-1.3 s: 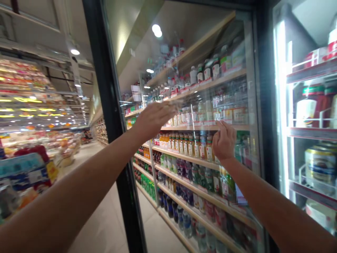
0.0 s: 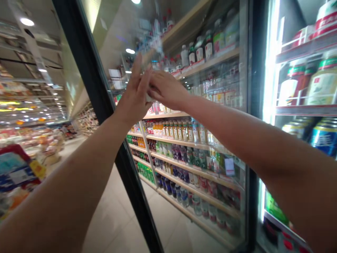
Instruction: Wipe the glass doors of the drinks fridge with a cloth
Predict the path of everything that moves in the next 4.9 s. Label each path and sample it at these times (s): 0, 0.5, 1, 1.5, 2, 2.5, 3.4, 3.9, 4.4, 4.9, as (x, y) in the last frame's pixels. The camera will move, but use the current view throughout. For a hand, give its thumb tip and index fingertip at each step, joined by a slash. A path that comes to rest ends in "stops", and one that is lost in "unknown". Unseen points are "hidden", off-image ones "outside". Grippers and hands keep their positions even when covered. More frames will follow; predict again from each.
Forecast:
small crumpled cloth: (151, 90) (175, 67) (177, 98) (190, 98) (214, 88) (219, 89) (217, 104) (210, 106) (214, 109) (212, 104)
left hand: (154, 94)/(152, 67) (162, 102)/(153, 72) (156, 93)/(151, 72) (155, 92)/(151, 72) (159, 90)/(153, 68) (159, 90)/(153, 67) (159, 89)/(153, 66) (160, 88)/(154, 67) (159, 87)/(154, 66) (161, 91)/(155, 66)
right hand: (146, 91)/(145, 86) (179, 75)/(172, 70) (182, 103)/(171, 98) (198, 104)/(188, 95) (213, 100)/(208, 88) (218, 99)/(214, 87) (218, 107)/(211, 98) (212, 114)/(204, 105) (216, 121)/(210, 111) (211, 116)/(205, 105)

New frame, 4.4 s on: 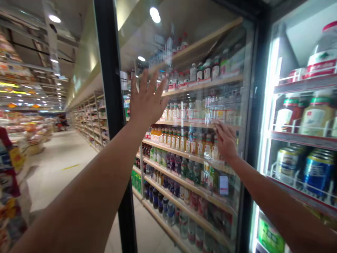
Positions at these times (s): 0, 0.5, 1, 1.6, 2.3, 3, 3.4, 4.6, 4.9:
small crumpled cloth: (217, 125) (216, 120) (200, 130) (202, 120) (194, 134) (197, 124) (196, 113) (206, 119) (226, 111)
right hand: (217, 136)/(213, 126) (214, 131)/(210, 120) (205, 136)/(199, 125) (205, 129)/(197, 120) (200, 139)/(191, 130) (203, 131)/(197, 120) (202, 121)/(194, 108) (212, 126)/(204, 116) (223, 121)/(218, 109)

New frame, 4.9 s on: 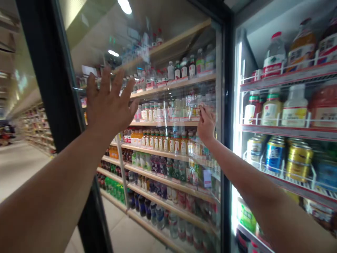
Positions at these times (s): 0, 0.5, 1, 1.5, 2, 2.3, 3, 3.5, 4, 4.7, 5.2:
small crumpled cloth: (202, 109) (200, 113) (162, 122) (160, 102) (164, 81) (148, 109) (201, 103) (183, 98) (161, 116) (186, 73) (186, 99)
right hand: (200, 119)/(195, 108) (201, 120)/(195, 109) (175, 124)/(162, 118) (173, 109)/(160, 97) (170, 95)/(160, 78) (166, 111)/(149, 105) (200, 113)/(193, 101) (186, 110)/(176, 100) (174, 119)/(159, 114) (188, 88)/(180, 75) (190, 111)/(179, 101)

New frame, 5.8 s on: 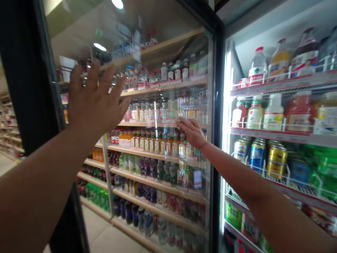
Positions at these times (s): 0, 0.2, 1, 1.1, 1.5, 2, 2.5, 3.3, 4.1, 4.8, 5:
small crumpled cloth: (181, 122) (207, 115) (158, 107) (164, 92) (169, 80) (157, 78) (144, 102) (163, 80) (150, 90) (157, 113) (164, 105)
left hand: (132, 100)/(131, 75) (131, 100)/(132, 75) (130, 100)/(133, 73) (130, 101)/(133, 73) (131, 101)/(133, 76) (131, 100)/(130, 76) (130, 100)/(129, 76) (133, 101)/(132, 77) (133, 102)/(132, 77) (137, 112)/(130, 75) (139, 118)/(131, 75)
right hand: (188, 129)/(178, 122) (207, 117)/(205, 109) (168, 110)/(153, 102) (171, 103)/(157, 93) (173, 92)/(160, 81) (160, 94)/(146, 80) (156, 114)/(137, 104) (166, 93)/(153, 80) (157, 105)/(140, 93) (167, 122)/(151, 117) (171, 114)/(156, 105)

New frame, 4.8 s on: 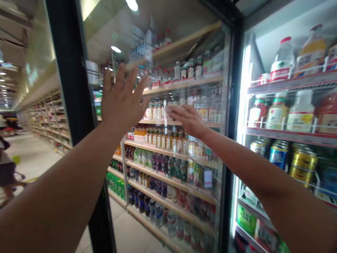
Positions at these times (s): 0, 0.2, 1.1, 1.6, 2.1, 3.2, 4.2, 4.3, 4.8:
small crumpled cloth: (173, 110) (179, 102) (173, 75) (190, 91) (187, 109) (200, 76) (171, 109) (167, 116) (169, 113)
left hand: (155, 109)/(151, 74) (157, 114)/(152, 74) (156, 102)/(153, 75) (153, 97)/(151, 75) (153, 97)/(151, 77) (160, 110)/(156, 76) (153, 98)/(153, 77) (155, 101)/(153, 78) (153, 99)/(151, 79)
right hand: (181, 119)/(166, 114) (185, 111)/(171, 102) (178, 89)/(165, 75) (192, 105)/(181, 91) (193, 116)/(183, 106) (194, 85)/(190, 70) (177, 118)/(163, 108) (176, 119)/(161, 111) (178, 120)/(161, 112)

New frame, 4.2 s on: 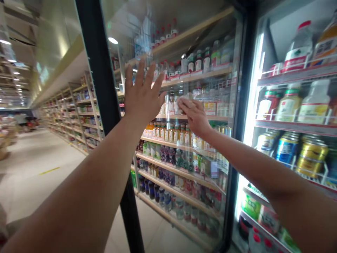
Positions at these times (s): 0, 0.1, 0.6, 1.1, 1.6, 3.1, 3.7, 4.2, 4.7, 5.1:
small crumpled cloth: (183, 103) (180, 110) (181, 107) (192, 85) (187, 102) (224, 126) (198, 142) (192, 155) (177, 173) (180, 165)
black-framed glass fridge door: (175, 126) (173, 127) (175, 127) (175, 126) (174, 127) (176, 127) (178, 125) (183, 128) (177, 127) (176, 127)
left hand: (171, 93)/(168, 73) (173, 96)/(169, 73) (169, 93)/(166, 75) (167, 96)/(167, 75) (166, 95)/(168, 73) (167, 93)/(167, 73) (171, 93)/(171, 72) (165, 163)/(170, 147) (160, 179)/(164, 167) (160, 171)/(160, 160)
right hand: (189, 111)/(176, 102) (188, 112)/(174, 105) (189, 113)/(174, 106) (194, 98)/(183, 88) (192, 109)/(181, 100) (219, 134)/(217, 123) (201, 148)/(194, 139) (196, 160)/(187, 153) (184, 175)/(173, 172) (186, 172)/(178, 163)

